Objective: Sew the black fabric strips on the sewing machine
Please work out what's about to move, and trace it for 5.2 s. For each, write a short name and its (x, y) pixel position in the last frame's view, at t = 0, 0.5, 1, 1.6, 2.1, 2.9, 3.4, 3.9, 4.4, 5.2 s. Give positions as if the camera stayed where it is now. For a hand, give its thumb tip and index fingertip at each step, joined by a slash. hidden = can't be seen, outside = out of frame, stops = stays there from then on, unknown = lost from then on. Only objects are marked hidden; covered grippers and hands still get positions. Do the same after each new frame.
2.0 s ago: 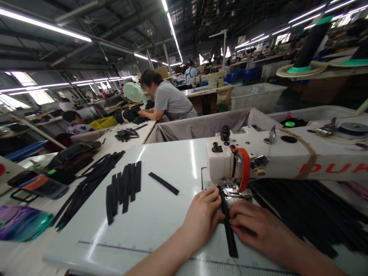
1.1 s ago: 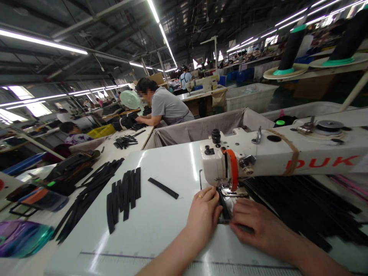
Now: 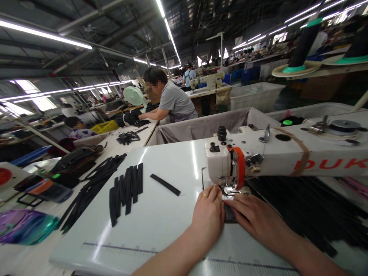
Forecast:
black fabric strip: (223, 195) (223, 195) (191, 187) (158, 180) (155, 182) stops
black fabric strip: hidden hidden (271, 210) (247, 233) (230, 231) (229, 223) (226, 208) (223, 199) (223, 195) (222, 195)
black fabric strip: (166, 184) (166, 184) (166, 184) (154, 184) (152, 189) stops
left hand: (222, 203)/(224, 194) (222, 202)/(227, 198) (220, 201)/(226, 196) (192, 188)/(193, 186) (215, 198)/(216, 191) (221, 195)/(223, 198) (221, 194)/(224, 199) (220, 195)/(225, 200) (221, 196)/(225, 199) (221, 197)/(224, 196)
right hand: (235, 208)/(225, 204) (235, 209)/(225, 206) (278, 203)/(275, 201) (249, 236)/(247, 233) (241, 220)/(221, 213) (237, 212)/(221, 204) (241, 212)/(223, 206) (239, 211)/(227, 211) (238, 205)/(224, 196) (238, 206)/(225, 197)

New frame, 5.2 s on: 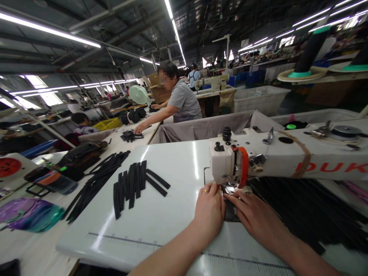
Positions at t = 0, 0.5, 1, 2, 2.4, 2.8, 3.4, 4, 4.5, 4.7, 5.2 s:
black fabric strip: (224, 195) (221, 189) (235, 223) (233, 232) (231, 223) (227, 206) (223, 195) (223, 192) (220, 189) (211, 189) (189, 188)
left hand: (223, 196)/(226, 196) (215, 184)/(219, 184) (221, 198)/(222, 201) (224, 202)/(225, 197) (223, 199)/(226, 195) (223, 202)/(227, 197) (223, 204)/(225, 208) (224, 199)/(225, 207) (223, 196)/(223, 196) (225, 196)/(225, 184) (227, 198)/(226, 181)
right hand: (239, 206)/(226, 196) (242, 207)/(227, 198) (239, 210)/(222, 202) (235, 211)/(224, 204) (239, 212)/(225, 204) (240, 220)/(231, 226) (241, 208)/(226, 202) (240, 206)/(226, 200) (248, 207)/(236, 201) (269, 201)/(268, 204) (268, 202)/(263, 194)

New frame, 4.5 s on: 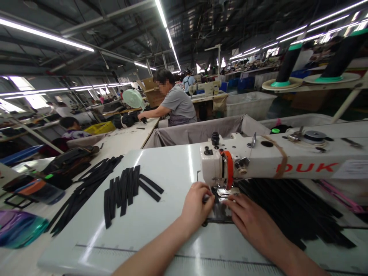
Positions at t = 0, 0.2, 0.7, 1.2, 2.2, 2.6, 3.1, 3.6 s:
black fabric strip: (212, 192) (203, 192) (182, 191) (161, 191) stops
black fabric strip: hidden hidden (257, 202) (229, 236) (223, 237) (226, 236) (217, 206) (215, 196)
left hand: (215, 198)/(215, 197) (216, 198)/(216, 186) (219, 200)/(217, 183) (216, 200)/(216, 201) (214, 199)/(216, 204) (214, 197)/(217, 203) stops
right hand: (237, 207)/(226, 203) (256, 201)/(256, 204) (255, 202)/(252, 194) (226, 221)/(211, 215) (230, 217)/(213, 206) (229, 212)/(213, 202) (230, 218)/(220, 220) (228, 208)/(216, 203)

